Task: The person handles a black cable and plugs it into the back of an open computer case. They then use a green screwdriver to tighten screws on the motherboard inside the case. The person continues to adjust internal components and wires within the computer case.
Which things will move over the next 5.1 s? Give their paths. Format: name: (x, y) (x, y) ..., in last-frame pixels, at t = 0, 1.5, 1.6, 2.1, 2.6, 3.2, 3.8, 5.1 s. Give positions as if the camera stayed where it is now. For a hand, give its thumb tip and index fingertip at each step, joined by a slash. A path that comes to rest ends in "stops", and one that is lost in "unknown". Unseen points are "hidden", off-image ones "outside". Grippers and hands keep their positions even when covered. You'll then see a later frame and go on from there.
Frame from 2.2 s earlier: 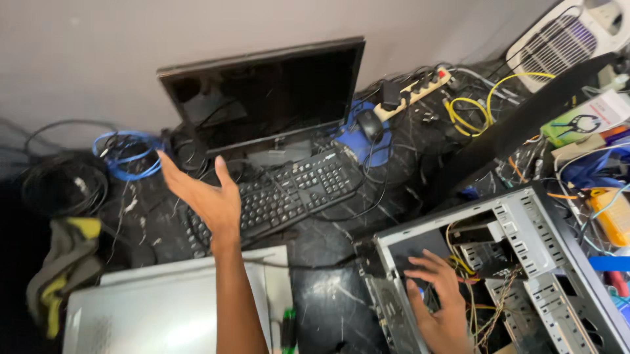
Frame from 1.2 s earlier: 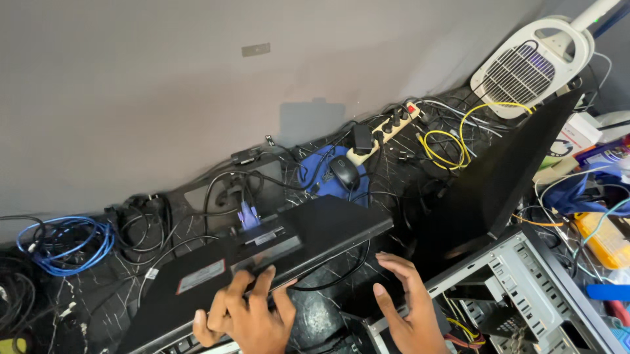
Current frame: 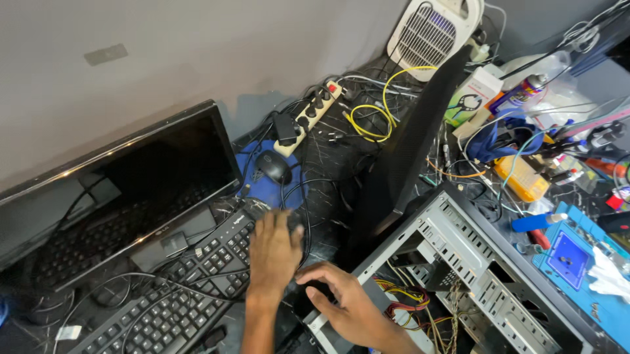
left hand: (300, 228)/(291, 210) (229, 310)/(222, 265) (225, 318)/(209, 272) outside/(197, 334) outside outside outside outside
right hand: (307, 287)/(296, 283) (308, 285)/(297, 280) (309, 283)/(300, 271) (294, 323)/(286, 300) (298, 301)/(296, 298) (300, 303)/(295, 302) (303, 308)/(295, 306) outside

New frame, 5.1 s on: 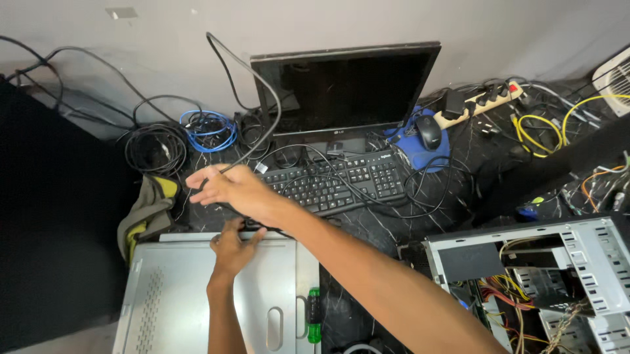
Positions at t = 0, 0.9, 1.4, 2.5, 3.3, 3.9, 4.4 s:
black VGA cable with blue plug: (222, 175) (253, 213) (334, 264) (326, 316) (328, 325) stops
left hand: (266, 230)/(248, 221) (234, 197)/(252, 201) (362, 269)/(358, 264) (397, 300)/(387, 300) (393, 304)/(381, 306) (385, 300)/(373, 301) (385, 305)/(376, 304)
right hand: (207, 167)/(189, 176) (265, 248)/(270, 254) (369, 290)/(356, 250) (421, 266)/(409, 261) (455, 267)/(457, 256) (504, 311)/(494, 302) (490, 304)/(481, 286)

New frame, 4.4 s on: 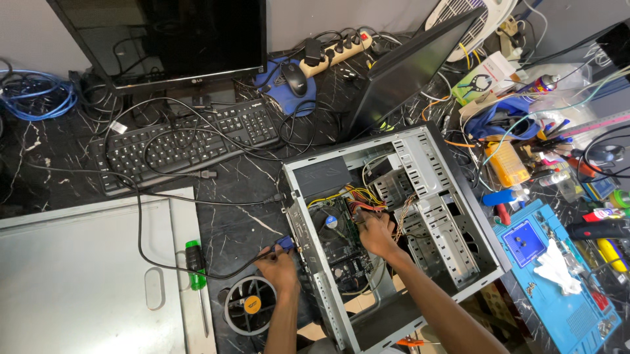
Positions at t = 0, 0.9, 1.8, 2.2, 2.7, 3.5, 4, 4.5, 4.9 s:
left hand: (278, 247)/(269, 249) (279, 249)/(269, 250) (280, 247)/(265, 247) (278, 212)/(266, 221) (267, 193)/(268, 204) (271, 188)/(271, 200) (263, 194)/(259, 203) (256, 189)/(258, 199) (276, 208)/(251, 213)
right hand: (362, 223)/(358, 212) (357, 225)/(353, 209) (360, 228)/(353, 209) (366, 227)/(357, 216) (353, 199)/(335, 178) (354, 196)/(337, 180) (351, 200)/(335, 183) (353, 201)/(337, 182) (375, 206)/(364, 196)

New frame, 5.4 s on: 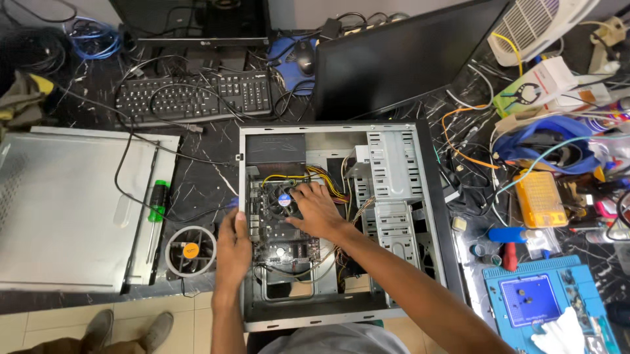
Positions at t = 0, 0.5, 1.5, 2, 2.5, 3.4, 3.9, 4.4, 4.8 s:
left hand: (240, 212)/(239, 209) (237, 200)/(236, 206) (250, 202)/(246, 201) (252, 205)/(245, 201) (254, 204)/(246, 198) (224, 186)/(215, 169) (308, 235)/(315, 216) (422, 263)/(424, 239) (481, 287)/(479, 265)
right hand: (288, 219)/(292, 193) (278, 218)/(289, 196) (296, 211)/(327, 200) (294, 209)/(321, 204) (291, 210)/(320, 204) (315, 217)/(318, 209) (324, 229)/(320, 215) (443, 268)/(428, 258) (491, 296)/(475, 288)

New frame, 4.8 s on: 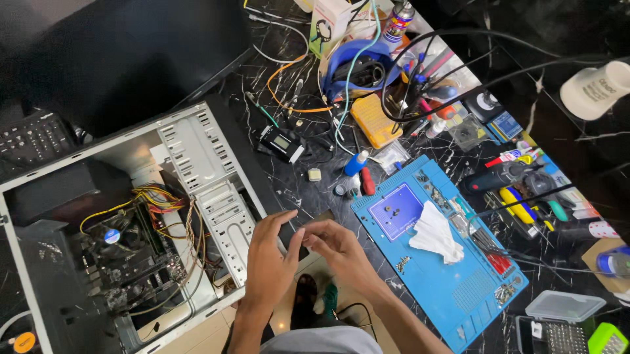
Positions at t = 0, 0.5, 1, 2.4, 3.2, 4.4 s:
green and black screwdriver: outside outside outside outside (7, 324) (45, 235)
left hand: (301, 231)/(297, 211) (307, 221)/(305, 205) (357, 244)/(362, 229) (89, 310)/(78, 291) (23, 348)/(16, 349) (56, 282)/(59, 284)
right hand: (308, 236)/(299, 234) (308, 227)/(302, 219) (346, 244)/(341, 238) (177, 272)/(172, 257) (37, 233)/(47, 216) (71, 218)/(105, 197)

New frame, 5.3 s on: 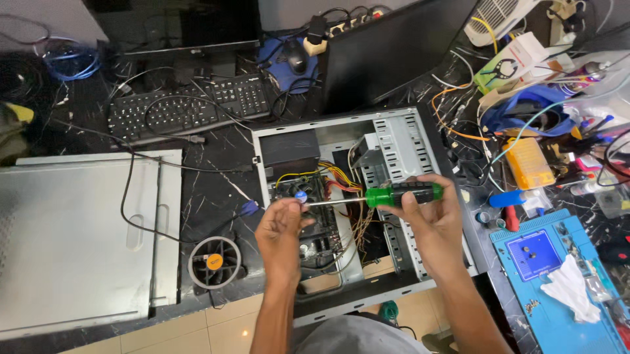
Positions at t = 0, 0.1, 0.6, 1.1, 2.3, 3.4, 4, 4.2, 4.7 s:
green and black screwdriver: (380, 197) (395, 199) (451, 206) (448, 210) (422, 215) (435, 212) (439, 208) (427, 199) (376, 199)
left hand: (296, 203)/(298, 201) (308, 207)/(306, 201) (335, 212)/(327, 199) (332, 212)/(323, 202) (351, 212)/(343, 200) (337, 225)/(325, 202) (326, 208)/(339, 197) (335, 211)/(335, 199) (339, 215)/(318, 180)
right hand: (411, 197)/(420, 183) (419, 201)/(429, 186) (454, 209)/(462, 196) (449, 213)/(459, 199) (442, 219)/(447, 208) (450, 212)/(454, 204) (451, 206)/(456, 194) (436, 200)/(442, 181) (385, 215)/(387, 194)

